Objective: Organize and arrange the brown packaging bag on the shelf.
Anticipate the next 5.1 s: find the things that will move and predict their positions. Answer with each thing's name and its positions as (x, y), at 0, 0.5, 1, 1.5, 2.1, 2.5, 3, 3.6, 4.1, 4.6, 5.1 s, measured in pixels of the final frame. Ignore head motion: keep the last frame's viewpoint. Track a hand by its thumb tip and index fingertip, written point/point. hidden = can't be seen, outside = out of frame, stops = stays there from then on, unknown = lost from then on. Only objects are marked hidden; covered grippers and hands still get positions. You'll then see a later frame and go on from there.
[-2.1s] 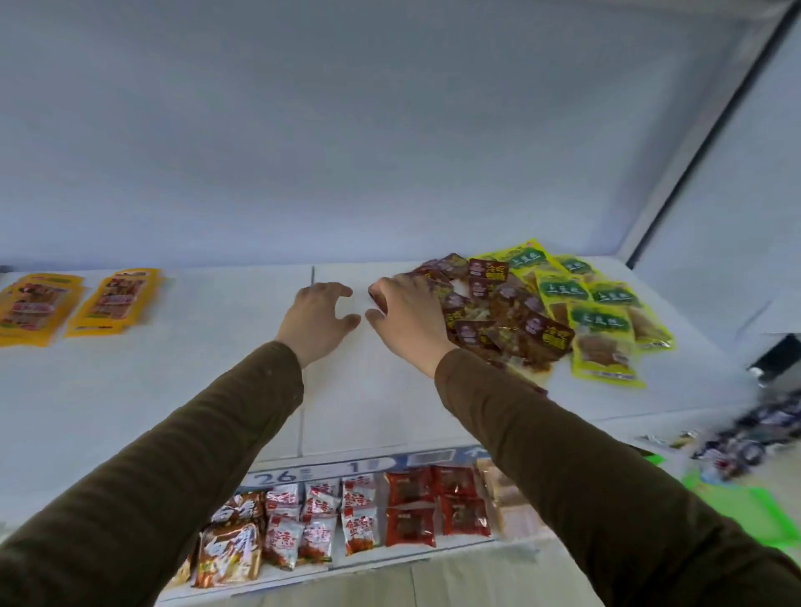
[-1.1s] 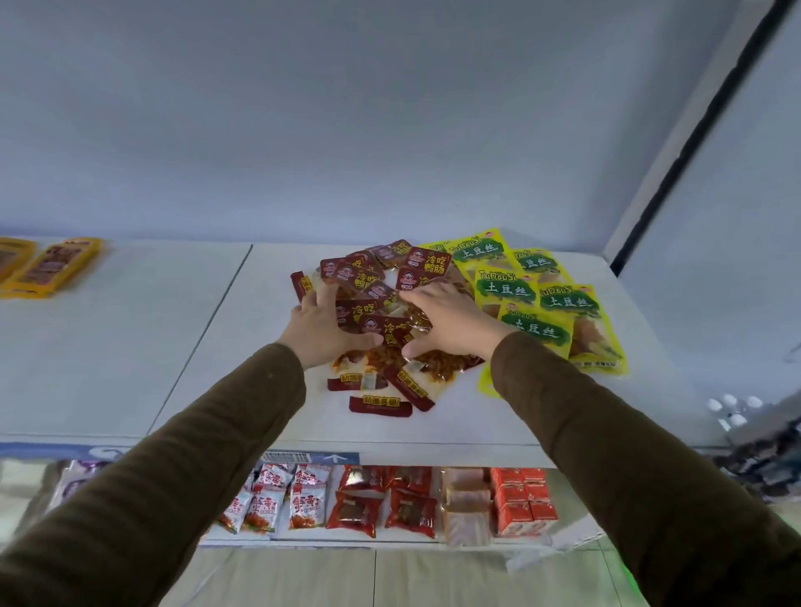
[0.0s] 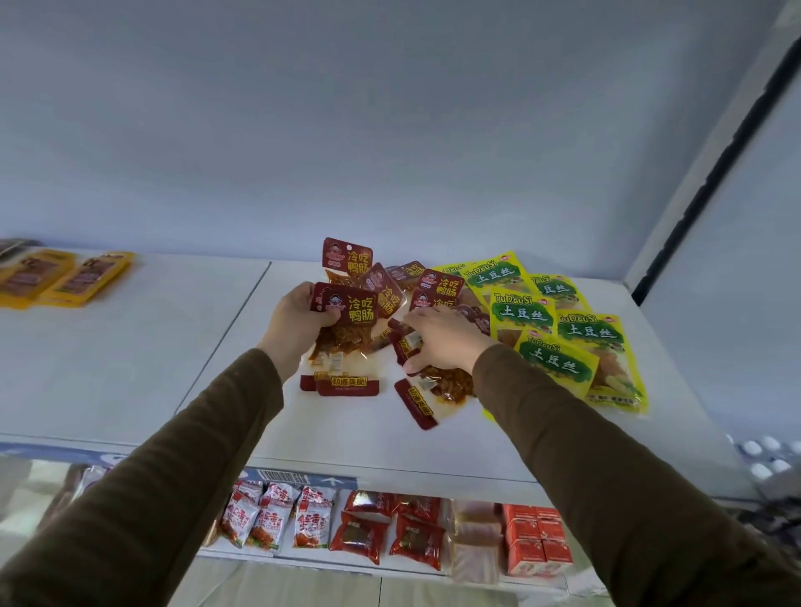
bunch of brown snack packets: (347, 323) (351, 302) (352, 317) (313, 332) (271, 335) (268, 335) (278, 327) (312, 307) (312, 332) (296, 332) (273, 316)
left hand: (341, 306)/(332, 295) (346, 281)/(336, 273) (324, 272)/(330, 295) (329, 327)/(303, 301) (282, 329)/(268, 309) (281, 325)/(264, 311) (290, 318)/(273, 305) (296, 284)/(307, 288) (321, 317)/(299, 303) (302, 315)/(281, 305) (274, 300)/(261, 297)
right hand: (400, 364)/(403, 313) (350, 305)/(374, 282) (355, 295)/(360, 291) (315, 302)/(322, 306) (337, 306)/(360, 262) (331, 310)/(356, 279) (354, 271)/(366, 259) (332, 261)/(339, 261) (343, 273)/(343, 279) (371, 291)/(370, 274) (330, 226)/(336, 238)

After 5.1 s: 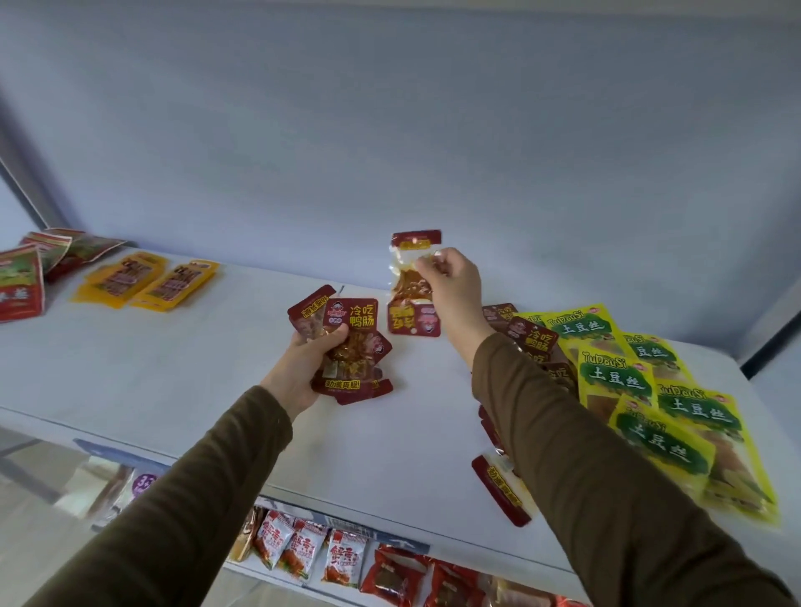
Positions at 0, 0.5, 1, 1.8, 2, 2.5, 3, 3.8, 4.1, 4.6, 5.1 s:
bunch of brown snack packets: (347, 347) (273, 315) (229, 300) stops
bunch of brown snack packets: (526, 357) (526, 357) (526, 357) (526, 357) (526, 357) (526, 357) (526, 357) (533, 411) (528, 416) (517, 402) (507, 391)
left hand: (351, 331)/(336, 324) (266, 293)/(276, 295) (225, 279)/(218, 278) (227, 275)/(212, 251) (234, 273)/(223, 241) (318, 302)/(320, 273) (436, 345)/(437, 312) (527, 398)/(508, 345) (534, 459)/(521, 355) (526, 422)/(485, 330) (520, 406)/(496, 368)
right hand: (417, 262)/(421, 275) (291, 287)/(299, 286) (237, 285)/(273, 280) (255, 282)/(283, 275) (260, 282)/(287, 267) (335, 304)/(358, 277) (455, 346)/(468, 312) (570, 413)/(575, 364) (547, 459)/(559, 372) (536, 427)/(548, 354) (520, 411)/(533, 337)

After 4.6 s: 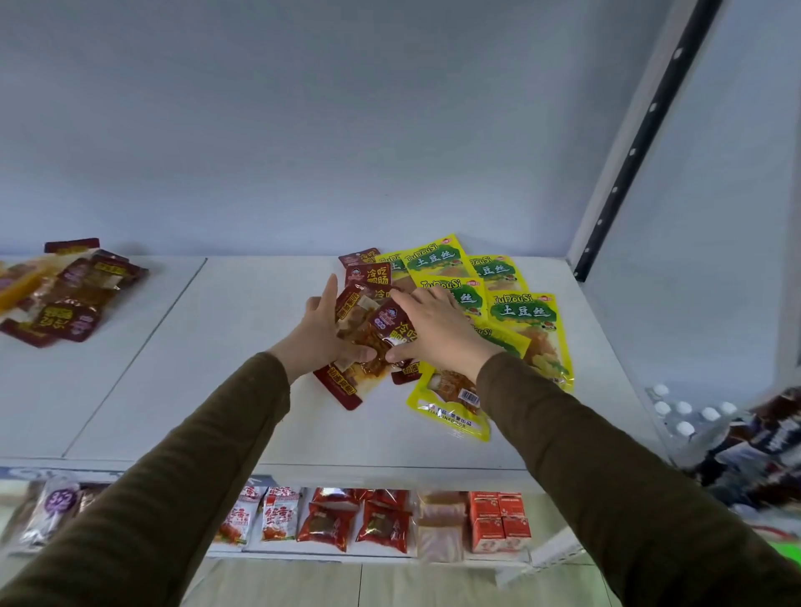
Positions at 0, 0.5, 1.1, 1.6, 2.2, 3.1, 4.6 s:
bunch of brown snack packets: (369, 335) (356, 328) (322, 322) (277, 324) (301, 331) (272, 322) (276, 313)
left hand: (374, 351)/(332, 275) (363, 338)/(345, 309) (322, 330)/(317, 300) (278, 318)/(261, 299) (287, 315)/(282, 304) (273, 309)/(257, 297) (260, 297)/(246, 298)
right hand: (382, 354)/(393, 287) (366, 343)/(372, 273) (384, 297)/(380, 271) (380, 342)/(381, 278) (317, 290)/(320, 291) (337, 318)/(361, 260) (283, 288)/(302, 284)

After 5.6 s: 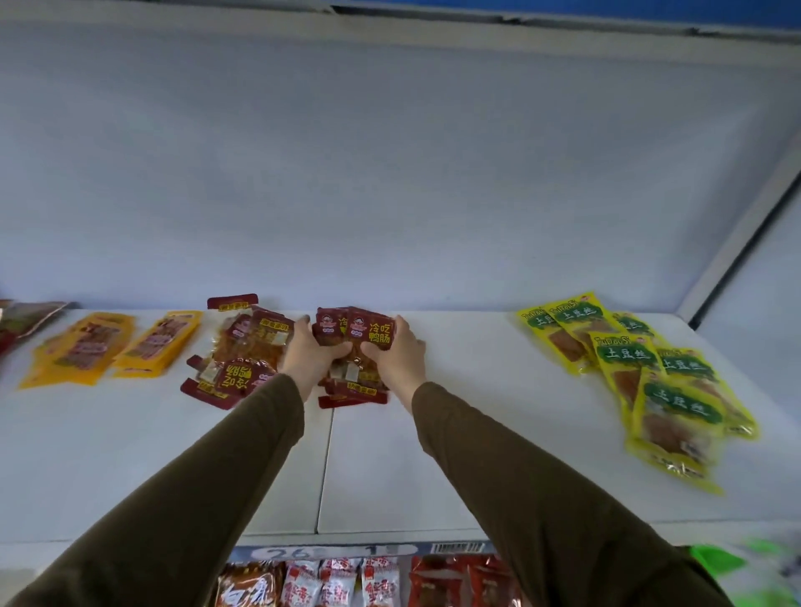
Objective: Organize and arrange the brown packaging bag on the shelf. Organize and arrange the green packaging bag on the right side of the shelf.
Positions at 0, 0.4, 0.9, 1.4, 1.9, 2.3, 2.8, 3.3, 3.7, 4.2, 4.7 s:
bunch of green and yellow snack packets: (645, 375) (645, 375) (645, 375) (645, 375) (645, 375) (636, 386) (639, 378) (642, 377) (648, 368) (581, 340) (567, 335)
left hand: (351, 340)/(316, 317) (353, 342)/(316, 314) (363, 338)/(328, 303) (456, 339)/(444, 304) (590, 364)/(572, 326) (651, 387)/(617, 342) (672, 415)/(616, 334) (672, 382)/(633, 346) (672, 361)/(612, 332) (583, 335)/(565, 329) (569, 330)/(557, 326)
right hand: (362, 339)/(390, 321) (361, 346)/(394, 321) (370, 342)/(397, 320) (483, 348)/(496, 316) (610, 353)/(610, 321) (663, 366)/(670, 334) (669, 382)/(696, 341) (675, 354)/(669, 351) (650, 350)/(646, 337) (651, 319)/(671, 309) (600, 342)/(615, 307)

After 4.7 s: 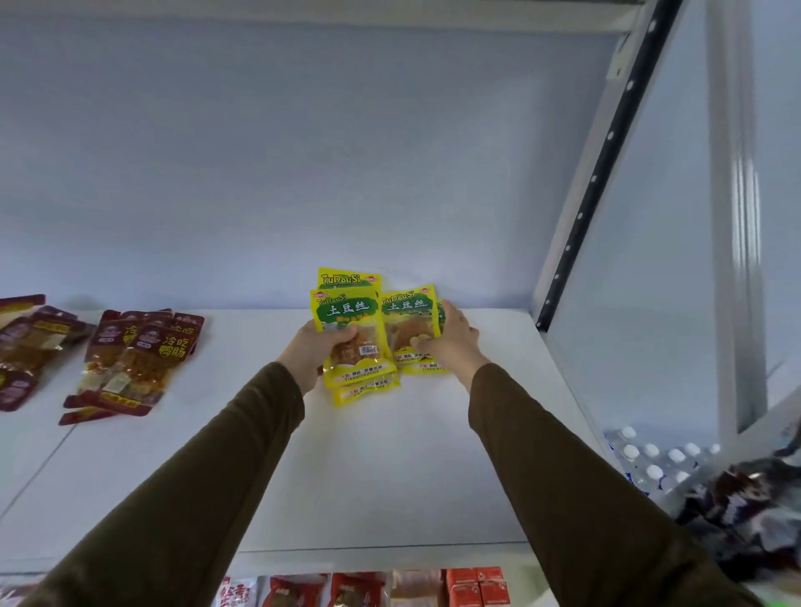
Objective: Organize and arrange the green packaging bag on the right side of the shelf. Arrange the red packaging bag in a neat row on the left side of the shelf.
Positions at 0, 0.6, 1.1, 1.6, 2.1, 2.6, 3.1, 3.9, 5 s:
bunch of green and yellow snack packets: (365, 334) (374, 337) (307, 332) (296, 350) (303, 356) (320, 352) (315, 354) (383, 315) (383, 315)
left hand: (360, 329)/(359, 325) (376, 333)/(378, 322) (301, 321)/(267, 304) (255, 335)/(236, 317) (266, 353)/(244, 318) (287, 353)/(241, 312) (266, 363)/(233, 319) outside outside
right hand: (413, 341)/(445, 303) (386, 299)/(403, 289) (312, 314)/(326, 286) (269, 328)/(302, 311) (279, 344)/(300, 328) (328, 342)/(343, 327) (291, 351)/(315, 321) outside outside

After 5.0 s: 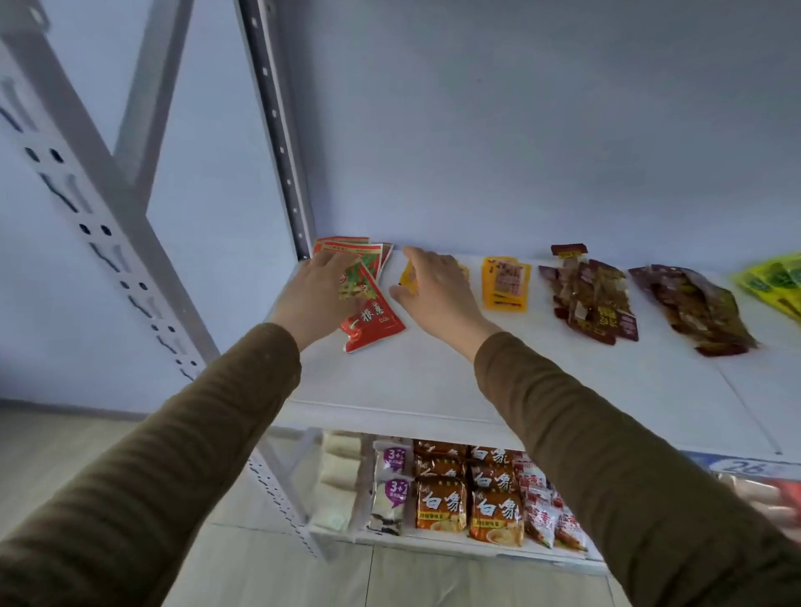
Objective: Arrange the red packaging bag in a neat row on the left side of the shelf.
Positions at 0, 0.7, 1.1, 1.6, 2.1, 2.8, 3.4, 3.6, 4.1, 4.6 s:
bunch of red snack bags: (359, 290) (348, 292) (341, 303) (342, 316) (347, 318) (344, 319) stops
left hand: (362, 298)/(352, 256) (336, 278)/(303, 254) (338, 276)/(311, 256) (331, 271)/(306, 264) (324, 244)/(340, 264) (296, 250)/(316, 269) (302, 248)/(317, 263) (302, 228)/(322, 256) (313, 230)/(342, 260) (307, 226)/(329, 256)
right hand: (393, 286)/(408, 247) (349, 285)/(377, 259) (341, 290)/(371, 263) (353, 284)/(379, 272) (376, 238)/(359, 257) (394, 260)/(379, 271) (380, 259)/(376, 268) (387, 243)/(362, 261) (377, 240)/(358, 264) (380, 242)/(354, 265)

